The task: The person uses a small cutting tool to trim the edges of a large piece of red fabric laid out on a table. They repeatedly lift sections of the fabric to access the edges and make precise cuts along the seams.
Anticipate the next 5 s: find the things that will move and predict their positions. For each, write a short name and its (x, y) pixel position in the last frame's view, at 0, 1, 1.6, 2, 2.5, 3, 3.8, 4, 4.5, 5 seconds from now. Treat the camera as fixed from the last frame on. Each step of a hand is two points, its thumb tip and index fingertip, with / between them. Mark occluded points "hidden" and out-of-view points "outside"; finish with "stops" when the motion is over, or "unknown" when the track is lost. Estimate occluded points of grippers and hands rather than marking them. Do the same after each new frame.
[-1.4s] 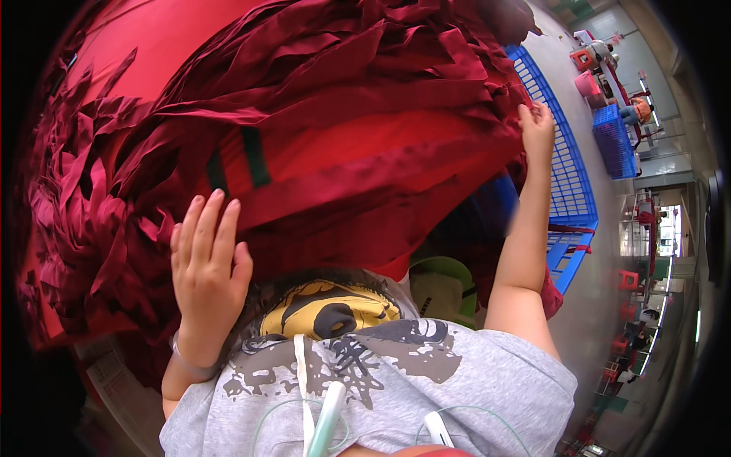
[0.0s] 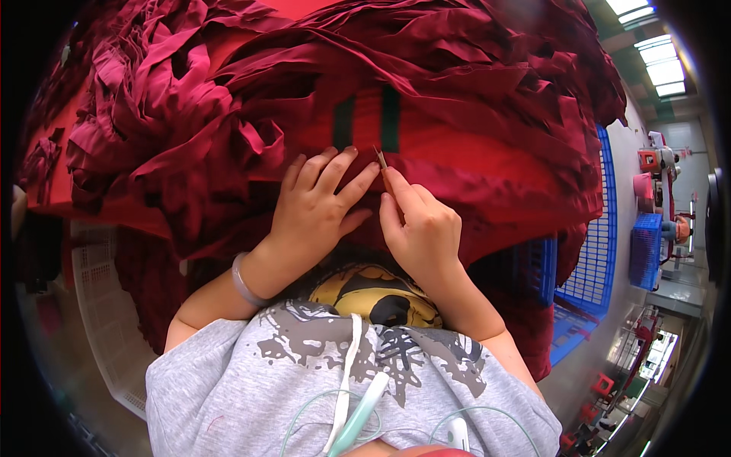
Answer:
orange-handled seam ripper: (386, 177) (393, 169) (385, 185) (380, 143) (456, 150) (488, 217) (436, 138) (510, 164) (593, 207) (622, 227)
dark red fabric strip: (428, 179) (436, 183) (428, 181) (462, 185) (400, 202) hidden hidden hidden hidden hidden
dark red fabric strip: hidden hidden hidden hidden hidden hidden (345, 158) (405, 166) (442, 175) (453, 193)
left hand: (359, 209)/(375, 167) (357, 209)/(364, 173) (354, 209)/(367, 176) (353, 211)/(366, 174) (316, 208)/(321, 188) (273, 108)/(269, 73) (263, 216)/(243, 199) (250, 200)/(222, 191) (272, 175)/(262, 167) (245, 166)/(226, 166)
right hand: (389, 196)/(391, 169) (397, 190)/(402, 162) (390, 210)/(391, 183) (392, 163)/(390, 144) (440, 147)/(445, 163) (462, 196)/(483, 224) (450, 121)/(417, 103) (589, 166)/(581, 144) (625, 183)/(622, 171) (615, 200)/(613, 197)

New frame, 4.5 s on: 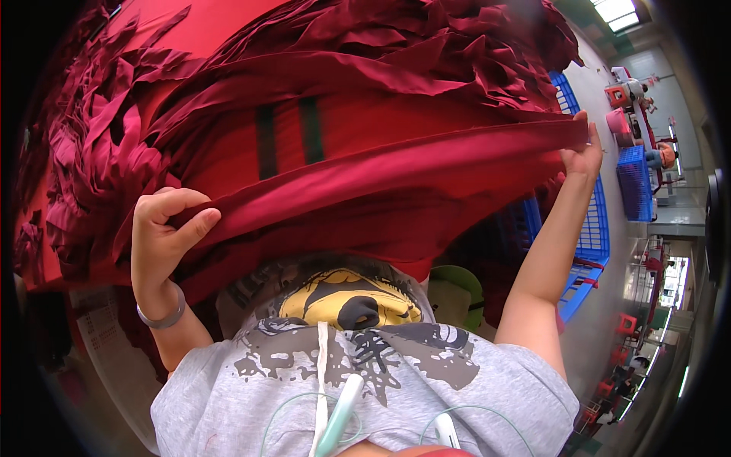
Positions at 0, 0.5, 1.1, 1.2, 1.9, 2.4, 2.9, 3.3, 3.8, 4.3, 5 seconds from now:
orange-handled seam ripper: (563, 157) (603, 170) (569, 158) (560, 155) (431, 131) (328, 188) (315, 186) (327, 156) (326, 185) (383, 129) (419, 213)
dark red fabric strip: (383, 166) (404, 180) (392, 158) (380, 161) (380, 166) (365, 168) (362, 167) (387, 160) (366, 168) (327, 213) hidden
left hand: (212, 212)/(203, 207) (189, 210)/(173, 214) (171, 195)/(161, 182) (217, 205)/(208, 173) (263, 211)/(250, 179) (311, 220)/(305, 176) (306, 217)/(293, 175) (305, 214)/(298, 176) (302, 216)/(303, 178) (214, 234)/(216, 216) (222, 144)/(218, 138)
right hand: (593, 124)/(587, 112) (588, 144)/(586, 141) (566, 144)/(581, 152) (567, 147)/(578, 157) (435, 165)/(443, 126) (344, 218)/(337, 187) (331, 212)/(323, 181) (332, 184)/(329, 153) (337, 207)/(331, 176) (382, 149)/(381, 131) (371, 201)/(399, 218)

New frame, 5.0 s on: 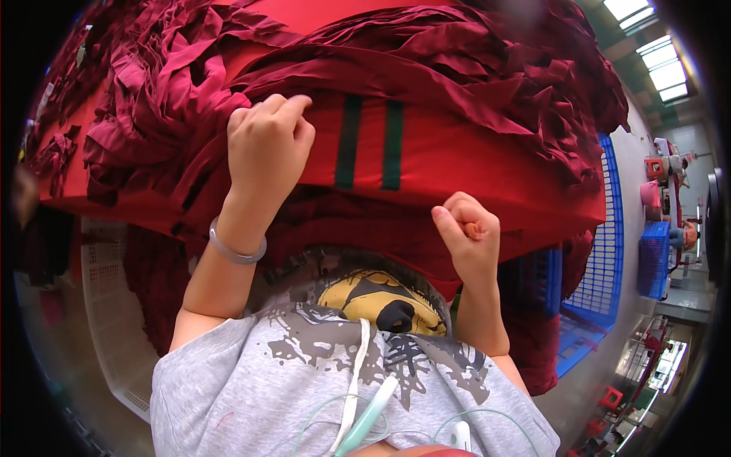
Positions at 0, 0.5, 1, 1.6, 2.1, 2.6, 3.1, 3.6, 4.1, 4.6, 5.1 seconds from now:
orange-handled seam ripper: (472, 230) (426, 196) (300, 271) hidden hidden (618, 232) hidden hidden hidden (405, 157) (390, 175)
dark red fabric strip: hidden (327, 119) (323, 171) (421, 219) (449, 249) (430, 183) (429, 187) (445, 178) (450, 178) (460, 177) (435, 175)
left hand: (304, 118)/(302, 112) (291, 158)/(293, 154) (313, 169)/(301, 165) (316, 285)/(317, 267) (313, 221)/(328, 205) (301, 146)/(276, 170) (315, 160)/(297, 137) (325, 199)/(336, 161) (327, 201)/(335, 162) (349, 202)/(354, 154) (376, 209)/(375, 156)
right hand: (432, 209)/(453, 230) (387, 185)/(388, 218) (282, 263)/(286, 258) (583, 185)/(567, 138) (651, 288)/(644, 253) (612, 209)/(610, 206) (616, 211)/(621, 207) (598, 201)/(600, 194) (610, 205)/(611, 205) (419, 188)/(423, 149) (394, 209)/(392, 181)

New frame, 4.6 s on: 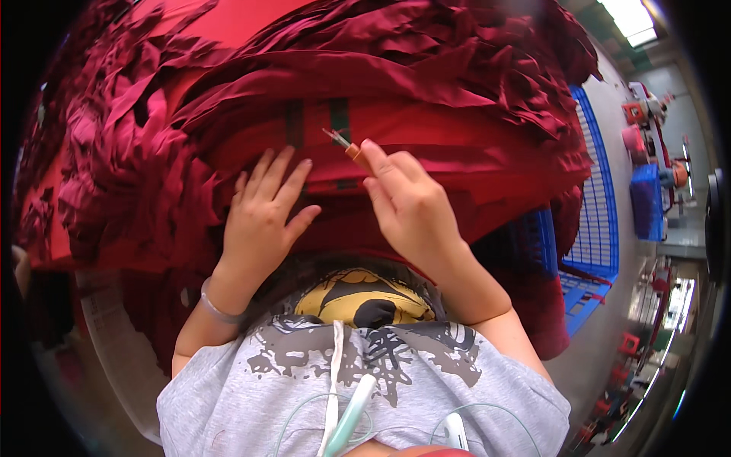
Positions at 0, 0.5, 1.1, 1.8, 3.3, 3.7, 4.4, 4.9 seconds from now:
orange-handled seam ripper: (354, 152) (346, 172) (341, 165) (332, 164) (352, 134) (343, 142) (449, 166) (462, 206)
dark red fabric strip: (423, 158) (393, 161) (391, 159) (389, 159) (428, 154) (422, 158) (302, 233) (302, 233)
left hand: (311, 208)/(305, 159) (339, 210)/(326, 156) (334, 205)/(314, 153) (320, 191)/(311, 155) (323, 201)/(320, 160) (318, 179)/(310, 150) (97, 206)/(89, 205) (259, 126)/(255, 106)
right hand: (376, 181)/(372, 140) (356, 206)/(349, 178) (354, 197)/(345, 167) (342, 196)/(335, 167) (355, 153)/(350, 137) (336, 154)/(335, 151) (416, 175)/(422, 193) (417, 188)/(438, 218)

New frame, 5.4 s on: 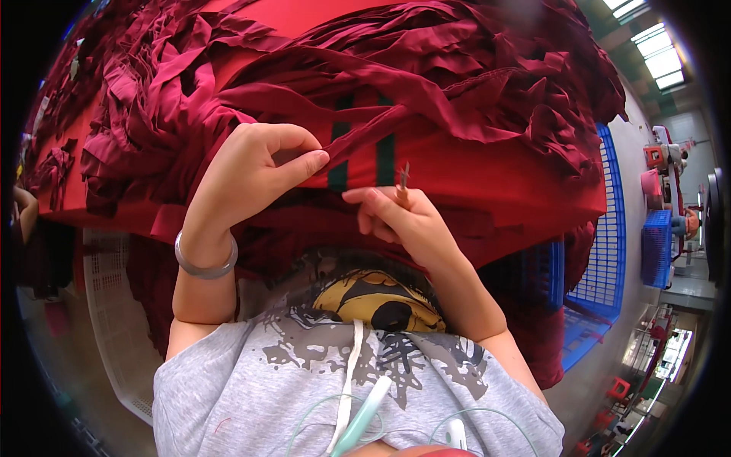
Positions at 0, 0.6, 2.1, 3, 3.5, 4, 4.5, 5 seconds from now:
orange-handled seam ripper: (402, 192) (411, 154) (478, 236) (625, 217) (597, 208) (537, 193) (394, 171) (408, 165)
dark red fabric strip: (365, 131) (345, 76) (444, 183) (439, 189) (437, 188) (433, 184) (431, 182) (444, 181)
left hand: (317, 163)/(310, 158) (257, 57)/(264, 63) (386, 187)/(382, 167) (308, 171)/(286, 170) (315, 155)/(308, 143) (323, 208)/(338, 169) (347, 212)/(369, 171) (347, 207)/(370, 177)
right hand: (369, 186)/(348, 202) (379, 160)/(359, 159) (432, 199)/(437, 149) (615, 197)/(615, 197) (608, 197)/(616, 200) (593, 185)/(592, 188) (409, 204)/(402, 172) (402, 186)/(406, 161)

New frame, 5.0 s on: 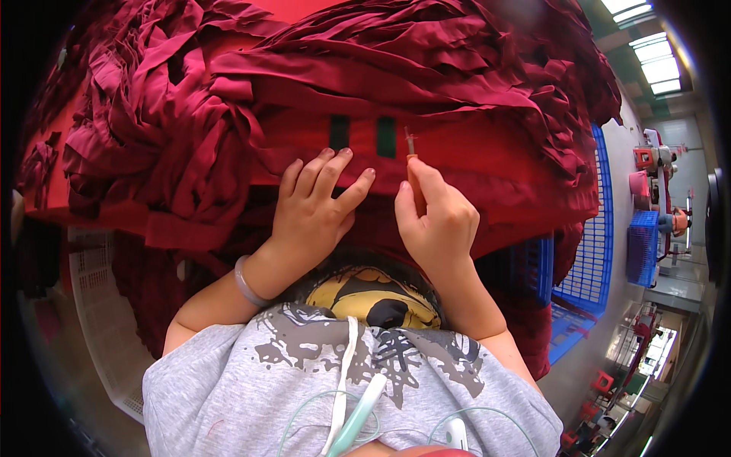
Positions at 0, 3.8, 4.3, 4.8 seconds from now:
orange-handled seam ripper: (412, 163) (410, 206) (406, 209) (410, 200)
right hand: (405, 185)/(410, 160) (404, 221)/(411, 195) (401, 224)/(406, 195) (403, 215)/(409, 187)

